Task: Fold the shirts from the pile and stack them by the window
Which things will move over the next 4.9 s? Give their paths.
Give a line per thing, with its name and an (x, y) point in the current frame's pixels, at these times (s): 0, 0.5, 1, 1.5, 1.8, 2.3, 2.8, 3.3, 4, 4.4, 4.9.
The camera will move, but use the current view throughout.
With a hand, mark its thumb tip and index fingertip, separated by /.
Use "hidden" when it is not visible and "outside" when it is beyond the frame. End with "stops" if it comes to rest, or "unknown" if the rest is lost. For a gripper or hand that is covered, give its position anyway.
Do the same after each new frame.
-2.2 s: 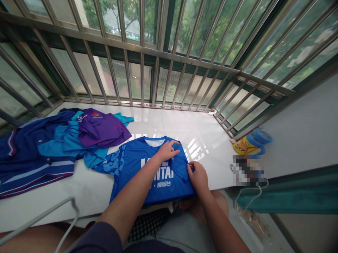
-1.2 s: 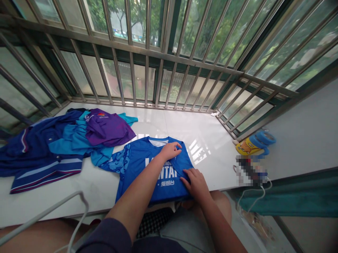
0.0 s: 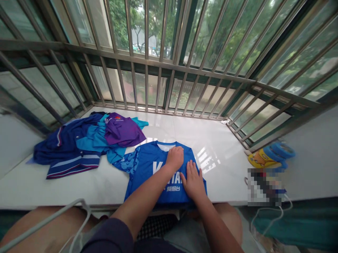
blue Yantai marathon T-shirt: (164, 174) (169, 174) (171, 176) (171, 176) (170, 177) (171, 176) (169, 175) (170, 176) (170, 177) (166, 174) (168, 174)
left hand: (182, 153)/(184, 152) (128, 166)/(124, 169) (147, 187)/(152, 175) (141, 188)/(142, 177) (137, 183)/(141, 174) (140, 178)/(140, 168) (132, 184)/(141, 175) (138, 179)/(139, 170) (131, 187)/(140, 178) (150, 156)/(150, 148) (158, 151)/(154, 141)
right hand: (183, 173)/(188, 162) (187, 173)/(192, 162) (187, 173)/(192, 162) (166, 161)/(167, 160) (153, 153)/(155, 153) (148, 147)/(147, 144) (142, 161)/(142, 159) (144, 167)/(144, 166) (142, 173)/(142, 161) (149, 160)/(144, 151) (176, 151)/(177, 143)

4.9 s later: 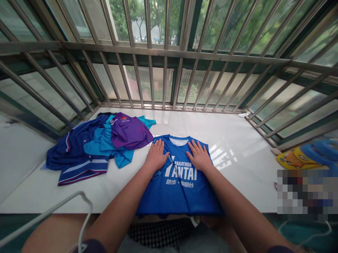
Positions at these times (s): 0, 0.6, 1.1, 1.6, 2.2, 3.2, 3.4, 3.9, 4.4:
blue Yantai marathon T-shirt: (180, 177) (180, 175) (179, 169) (179, 160) (179, 159) (179, 166) (179, 168) (178, 168) (178, 165)
purple T-shirt: (130, 132) (130, 132) (130, 132) (130, 132) (130, 132) (124, 128) (112, 122) stops
turquoise shirt: (104, 142) (104, 142) (104, 142) (104, 142) (104, 142) (101, 141) (88, 136) stops
navy shirt with striped trim: (74, 153) (74, 153) (74, 153) (74, 153) (74, 153) (73, 155) (63, 153) (70, 152) (70, 152)
left hand: (167, 152)/(163, 142) (169, 136)/(164, 128) (168, 132)/(165, 124) (156, 126)/(157, 124) (156, 125)/(155, 127) (138, 142)/(135, 134) (123, 134)/(119, 130) (151, 141)/(148, 137) (144, 137)/(146, 138)
right hand: (187, 152)/(188, 143) (185, 136)/(186, 129) (185, 131)/(186, 125) (199, 123)/(197, 122) (200, 124)/(201, 125) (216, 165)/(216, 162) (216, 170)/(215, 166) (211, 158)/(214, 154) (209, 146)/(208, 142)

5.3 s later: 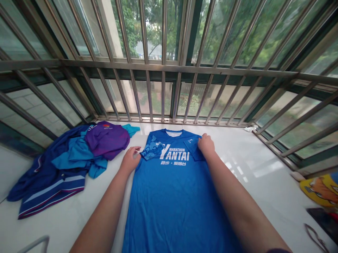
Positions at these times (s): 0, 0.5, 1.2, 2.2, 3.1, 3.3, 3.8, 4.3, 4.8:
blue Yantai marathon T-shirt: (174, 188) (172, 188) (172, 181) (172, 181) (172, 183) (172, 183) (172, 186) (173, 198) (171, 197)
left hand: (141, 154)/(142, 149) (138, 154)/(143, 150) (149, 133)/(146, 135) (151, 132)/(149, 133) (144, 137)/(144, 138) (145, 135)/(145, 137) (149, 139)/(148, 137) (137, 160)/(140, 158) (146, 152)/(148, 146)
right hand: (199, 138)/(202, 137) (213, 182)/(214, 178) (198, 137)/(201, 141) (197, 138)/(198, 139) (205, 141)/(202, 142) (203, 139)/(201, 140) (200, 142)/(201, 142) (208, 162)/(205, 161) (193, 155)/(192, 147)

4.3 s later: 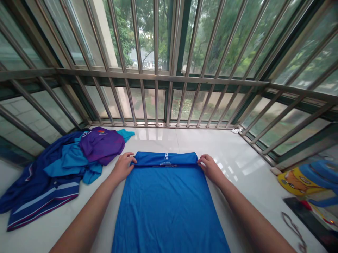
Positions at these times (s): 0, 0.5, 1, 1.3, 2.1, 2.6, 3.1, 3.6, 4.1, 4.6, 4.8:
blue Yantai marathon T-shirt: (168, 200) (166, 199) (166, 193) (166, 192) (165, 194) (165, 193) (166, 194) (166, 174) (168, 176) (169, 178) (169, 172)
left hand: (132, 164)/(136, 163) (141, 156)/(143, 150) (143, 150)/(142, 146) (139, 150)/(139, 149) (137, 152)/(134, 149) (121, 146)/(121, 148) (138, 155)/(135, 153) (133, 146)/(131, 147) (137, 152)/(135, 154) (142, 160)/(138, 158) (140, 154)/(136, 154)
right hand: (200, 163)/(197, 162) (186, 158)/(186, 150) (185, 152)/(185, 147) (191, 151)/(189, 150) (187, 155)/(187, 149) (204, 145)/(202, 146) (193, 158)/(192, 154) (198, 147)/(198, 146) (201, 155)/(197, 155) (193, 161)/(192, 155) (193, 154)/(193, 154)

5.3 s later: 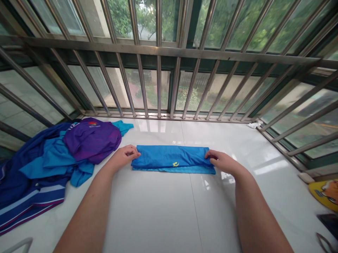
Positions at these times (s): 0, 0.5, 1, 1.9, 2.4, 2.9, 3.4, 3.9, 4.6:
blue Yantai marathon T-shirt: (173, 159) (173, 158) (173, 159) (171, 162) (171, 166) (175, 168) (192, 160) (170, 157) (170, 156)
left hand: (141, 155)/(135, 158) (140, 148)/(136, 144) (141, 152)/(138, 146) (135, 147)/(140, 147) (132, 148)/(137, 147) (144, 159)/(144, 149) (151, 154)/(151, 151) (148, 148)/(152, 151) (139, 143)/(143, 146)
right hand: (210, 159)/(206, 159) (208, 153)/(209, 151) (205, 168)/(210, 165) (201, 182)/(204, 177) (200, 177)/(206, 180) (206, 172)/(209, 171) (219, 165)/(223, 153) (177, 147)/(180, 137) (160, 156)/(158, 150)

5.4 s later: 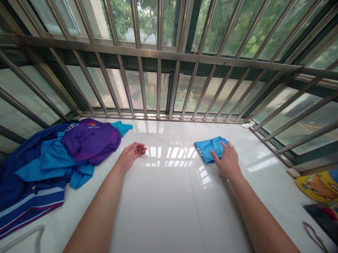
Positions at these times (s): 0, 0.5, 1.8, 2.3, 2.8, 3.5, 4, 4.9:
blue Yantai marathon T-shirt: (211, 149) (213, 141) stops
purple T-shirt: (91, 141) (91, 141) (158, 174) (157, 169) (156, 161) (152, 165) (151, 154) (173, 181)
left hand: (137, 142)/(143, 146) (131, 142)/(130, 141) (156, 161)/(155, 153) (137, 142)/(136, 143) (116, 139)/(114, 141) (133, 142)/(133, 141) (84, 136)/(76, 135) (139, 148)/(139, 145)
right hand: (214, 151)/(222, 143) (200, 141)/(208, 137) (176, 158)/(174, 155) (174, 156)/(174, 153) (190, 138)/(191, 145) (175, 184)/(167, 158) (211, 140)/(205, 146) (189, 149)/(193, 144)

